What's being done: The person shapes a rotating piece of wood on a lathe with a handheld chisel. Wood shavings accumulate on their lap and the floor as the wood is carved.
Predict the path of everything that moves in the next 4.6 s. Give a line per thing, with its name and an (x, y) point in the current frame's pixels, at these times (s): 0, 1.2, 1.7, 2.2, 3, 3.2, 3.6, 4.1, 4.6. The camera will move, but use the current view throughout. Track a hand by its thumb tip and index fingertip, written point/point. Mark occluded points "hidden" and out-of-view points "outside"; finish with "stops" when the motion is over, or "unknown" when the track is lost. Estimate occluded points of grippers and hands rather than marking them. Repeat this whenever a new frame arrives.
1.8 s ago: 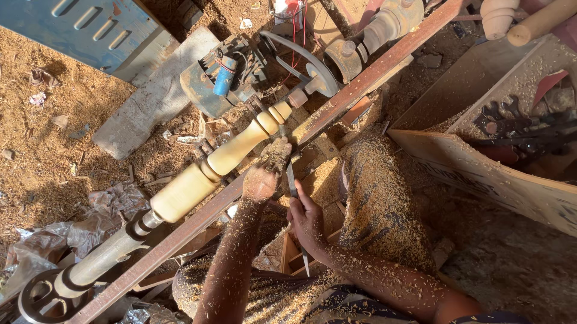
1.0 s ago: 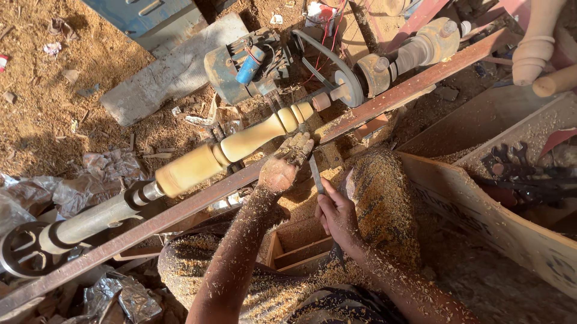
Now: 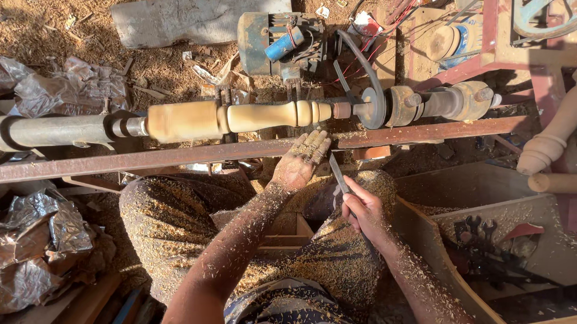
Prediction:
flat steel chisel: (347, 193) (328, 193) (309, 191) (314, 193) (338, 198) (339, 198) (349, 198) (358, 188) (350, 189)
left hand: (313, 164)/(328, 136) (309, 170)/(330, 144) (291, 166)/(305, 142) (286, 163)/(304, 146) (316, 164)/(337, 146) (317, 165)/(336, 146) (319, 167)/(335, 144) (324, 165)/(331, 137) (320, 163)/(328, 136)
right hand: (347, 198)/(345, 176) (329, 203)/(332, 181) (311, 197)/(318, 178) (316, 199)/(323, 180) (338, 204)/(339, 182) (340, 204)/(340, 182) (349, 202)/(347, 181) (361, 191)/(353, 170) (349, 195)/(347, 172)

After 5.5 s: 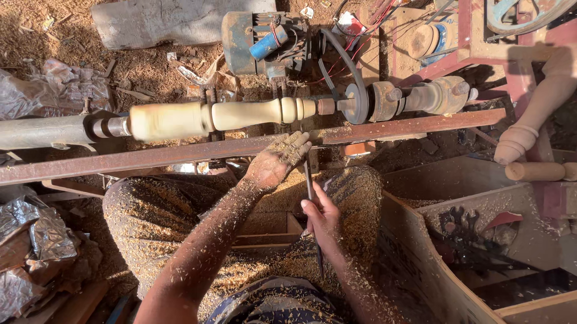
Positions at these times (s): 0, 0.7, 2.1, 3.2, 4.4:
flat steel chisel: (311, 195) (323, 188) (344, 173) (337, 166) (336, 167)
left hand: (292, 161)/(302, 144) (292, 159)/(306, 137) (293, 152)/(305, 135) (294, 155)/(307, 130) (294, 156)/(307, 130)
right hand: (306, 201)/(313, 180) (323, 191)/(325, 172) (335, 168)/(332, 153) stops

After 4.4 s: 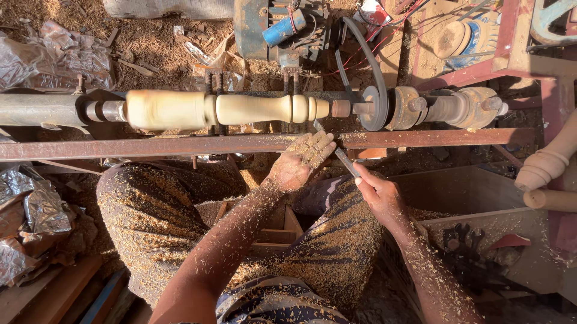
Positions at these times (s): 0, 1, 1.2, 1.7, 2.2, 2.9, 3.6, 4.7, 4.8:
flat steel chisel: (361, 180) (359, 179) (359, 179) (358, 180) (357, 180) (345, 180) (326, 185) (327, 189) (327, 189)
left hand: (317, 164)/(334, 139) (320, 164)/(331, 138) (312, 162)/(321, 133) (300, 153)/(319, 131) (320, 166)/(331, 138) (286, 143)/(310, 119) (242, 161)/(268, 125) (236, 172)/(250, 135) (232, 169)/(251, 122)
right hand: (358, 181)/(356, 164) (357, 180)/(356, 163) (357, 180)/(355, 163) (357, 181)/(355, 163) (356, 180)/(355, 163) (353, 206)/(354, 182) (334, 208)/(339, 192) (329, 215)/(334, 199) (330, 215)/(336, 198)

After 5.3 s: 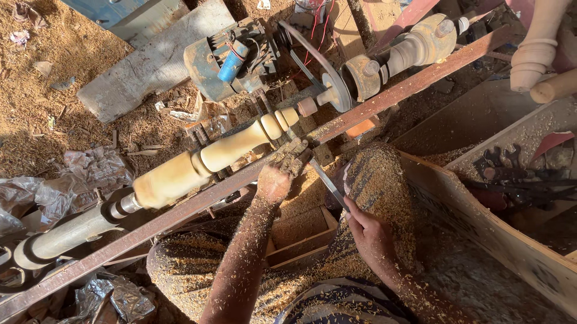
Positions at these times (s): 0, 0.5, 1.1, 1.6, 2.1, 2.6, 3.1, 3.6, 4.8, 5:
flat steel chisel: (334, 191) (323, 195) (312, 191) (305, 196) (354, 175) (362, 169) (359, 174) (353, 182) (335, 186) (332, 185)
left hand: (256, 208)/(254, 169) (246, 192)/(262, 182) (280, 169)/(280, 172) (278, 168)/(277, 168) (323, 169)/(316, 146) (315, 173)/(314, 143) (316, 173)/(315, 143) (312, 164)/(316, 143) (291, 164)/(288, 167) (290, 162)/(293, 155)
right hand: (348, 215)/(348, 196) (335, 225)/(336, 203) (317, 229)/(322, 205) (305, 235)/(311, 206) (374, 195)/(368, 174) (380, 181)/(373, 164) (376, 191)/(370, 171) (368, 202)/(361, 181) (344, 211)/(344, 188) (342, 211)/(342, 188)

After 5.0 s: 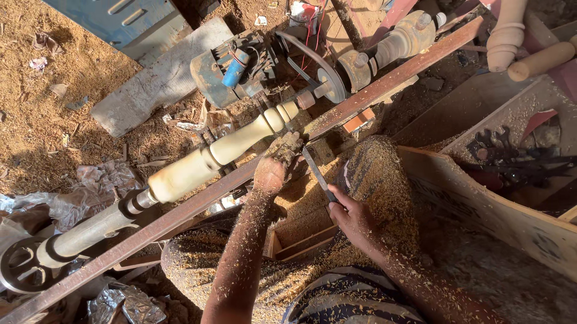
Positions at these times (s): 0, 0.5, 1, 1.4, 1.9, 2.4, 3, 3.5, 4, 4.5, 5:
flat steel chisel: (324, 184) (321, 186) (325, 201) (320, 201) (329, 202) (338, 198) (341, 195) (335, 204) (324, 211) (342, 197) (346, 191)
left hand: (284, 168)/(286, 161) (285, 166)/(286, 156) (303, 176)/(303, 154) (298, 175)/(298, 153) (306, 178)/(301, 155) (307, 177)/(300, 155) (307, 176)/(298, 153) (304, 181)/(299, 158) (298, 186)/(294, 166) (304, 184)/(301, 159) (301, 176)/(296, 153)
right hand: (331, 206)/(330, 184) (326, 208)/(328, 187) (335, 216)/(328, 197) (328, 220)/(324, 198) (340, 218)/(333, 196) (351, 211)/(340, 190) (353, 205)/(340, 185) (346, 217)/(337, 195) (329, 231)/(324, 206) (355, 207)/(347, 194) (353, 197)/(342, 179)

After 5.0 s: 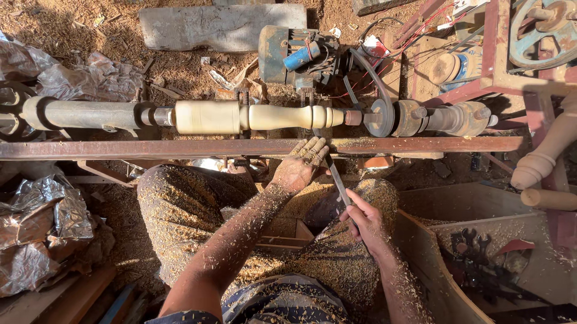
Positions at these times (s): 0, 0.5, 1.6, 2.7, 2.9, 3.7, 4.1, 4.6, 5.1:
flat steel chisel: (346, 200) (341, 189) (240, 199) (283, 179) (358, 194) (524, 266) stops
left hand: (317, 165)/(327, 144) (317, 191)/(320, 186) (243, 186)/(255, 193) (282, 181)/(297, 180) (337, 207)/(345, 193) (260, 194)/(262, 189) (267, 204)/(270, 197) (287, 218)/(283, 212) (277, 216)/(277, 211)
right hand: (350, 208)/(347, 189) (343, 212)/(345, 193) (544, 157)/(513, 162) (356, 220)/(354, 200) (330, 228)/(329, 221) (501, 245)/(497, 247) (495, 244)/(494, 247) (485, 264)/(486, 273) (489, 268)/(497, 279)

